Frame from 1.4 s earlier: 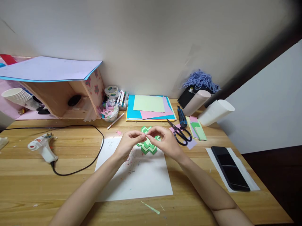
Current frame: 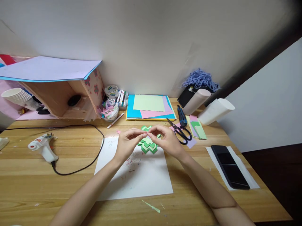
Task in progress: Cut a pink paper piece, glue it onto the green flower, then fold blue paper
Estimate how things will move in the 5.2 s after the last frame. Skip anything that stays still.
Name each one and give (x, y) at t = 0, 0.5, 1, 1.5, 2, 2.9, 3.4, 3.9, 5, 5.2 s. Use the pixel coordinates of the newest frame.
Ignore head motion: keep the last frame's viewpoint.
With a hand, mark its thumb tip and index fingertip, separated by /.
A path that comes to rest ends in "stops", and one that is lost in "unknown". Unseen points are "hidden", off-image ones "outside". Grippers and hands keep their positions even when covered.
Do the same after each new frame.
small pink paper piece: (147, 133) (147, 133) (148, 134) (146, 134) (151, 136) stops
left hand: (147, 136)/(147, 134) (147, 137)/(147, 134) (147, 135)/(147, 136) (145, 135)/(145, 137) (144, 137)/(144, 138) (147, 145)/(152, 140) (147, 144)/(152, 141) (144, 141)/(148, 140) (144, 141)/(148, 137) (143, 140)/(146, 137)
right hand: (150, 135)/(148, 135) (150, 135)/(148, 135) (150, 135)/(150, 136) (148, 136)/(148, 136) (153, 136)/(153, 137) (154, 138)/(154, 139) (154, 138)/(154, 138) (152, 137)/(153, 138) (153, 133)/(155, 136) (157, 127)/(160, 131)

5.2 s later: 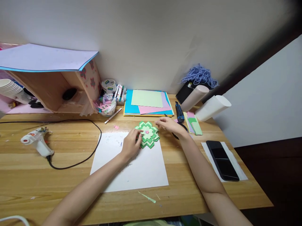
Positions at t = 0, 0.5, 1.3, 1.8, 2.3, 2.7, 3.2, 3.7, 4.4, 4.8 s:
white hot glue gun: (38, 141) (38, 141) (38, 141) (38, 141) (39, 144) (40, 146) (136, 150) (166, 141) (161, 140) (160, 139)
small pink paper piece: (147, 132) (147, 132) (147, 132) (146, 128) (139, 127) (122, 123) stops
left hand: (141, 135)/(144, 132) (148, 132)/(149, 133) (99, 102)/(102, 103) (53, 147)/(59, 141) (56, 148)/(47, 153) (49, 154)/(48, 156) (136, 167)/(132, 168) (150, 154)/(155, 150) (140, 147)/(146, 142) (140, 147)/(146, 142)
right hand: (155, 123)/(157, 127) (149, 129)/(147, 133) (149, 131)/(151, 133) (148, 129)/(147, 132) (139, 128)/(140, 130) (121, 122)/(122, 125) (136, 162)/(129, 150) (161, 143)/(156, 149) (158, 146)/(159, 155) (157, 146)/(159, 155)

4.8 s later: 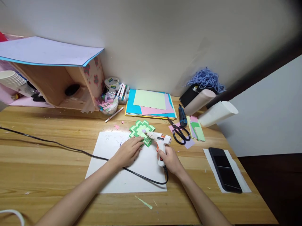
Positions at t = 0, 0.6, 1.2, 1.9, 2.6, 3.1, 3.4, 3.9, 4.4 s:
white hot glue gun: (161, 143) (161, 142) (161, 142) (163, 144) (82, 137) (68, 132) (67, 130) stops
left hand: (140, 149)/(146, 144) (140, 149)/(145, 144) (139, 149)/(145, 145) (140, 149)/(145, 147) (72, 157)/(73, 150) (65, 144)/(70, 140) (64, 144)/(58, 138) (112, 135)/(115, 130) (114, 136)/(118, 131)
right hand: (157, 149)/(159, 159) (158, 148)/(159, 159) (157, 148)/(159, 158) (156, 149)/(157, 157) (64, 150)/(72, 140) (66, 143)/(62, 137) (114, 123)/(111, 124) (121, 124)/(123, 124) (122, 124)/(122, 124)

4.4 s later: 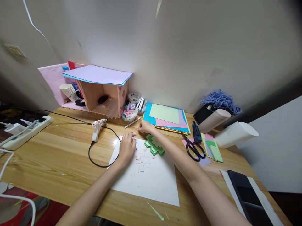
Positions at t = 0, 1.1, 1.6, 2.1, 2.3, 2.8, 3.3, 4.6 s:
small pink paper piece: (138, 130) (153, 131) (161, 142) (159, 142) stops
left hand: (133, 139)/(137, 135) (135, 140)/(139, 139) (152, 145)/(156, 147) (151, 145)/(155, 147) (151, 146)/(155, 147) (151, 146)/(155, 147) (151, 145)/(155, 147) (156, 151)/(156, 149)
right hand: (139, 131)/(139, 131) (152, 131)/(153, 131) (161, 143)/(162, 143) (159, 143)/(163, 144) (159, 143)/(163, 144) (159, 142)/(163, 143) (162, 146)/(159, 145) (167, 139)/(167, 138)

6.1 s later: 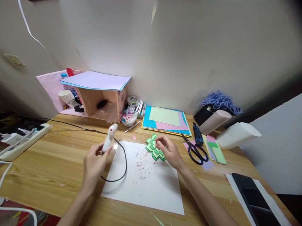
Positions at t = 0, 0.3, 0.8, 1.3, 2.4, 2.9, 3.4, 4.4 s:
white hot glue gun: (109, 137) (161, 148) (176, 148) (170, 147) (170, 148) (170, 147) (170, 148) (146, 140)
left hand: (111, 147)/(107, 145) (158, 163)/(154, 163) (156, 157)/(160, 153) (153, 156)/(159, 151) (153, 156)/(159, 153) (153, 156)/(159, 153) (153, 156)/(159, 154) (140, 156)/(146, 157)
right hand: (158, 142)/(155, 142) (155, 153)/(150, 149) (170, 147)/(171, 155) (168, 150)/(170, 157) (169, 151)/(173, 159) (169, 151)/(172, 158) (169, 152)/(172, 159) (137, 148)/(143, 147)

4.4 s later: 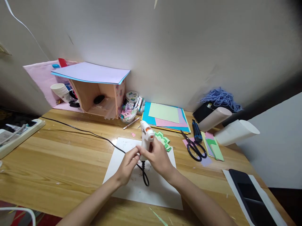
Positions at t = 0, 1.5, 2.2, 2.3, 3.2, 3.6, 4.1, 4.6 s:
white hot glue gun: (146, 137) (103, 133) (102, 130) stops
small pink paper piece: hidden (141, 131) (152, 138) (151, 140) (158, 140) stops
left hand: (140, 154)/(146, 154) (102, 140)/(104, 140) (132, 143)/(135, 141) (148, 143)/(150, 142) (159, 142)/(157, 143) (159, 144)/(158, 145) (162, 147)/(156, 144) (159, 144)/(158, 145)
right hand: (137, 146)/(143, 144) (142, 131)/(141, 131) (153, 139)/(153, 139) (154, 140)/(153, 140) (161, 139)/(161, 141) stops

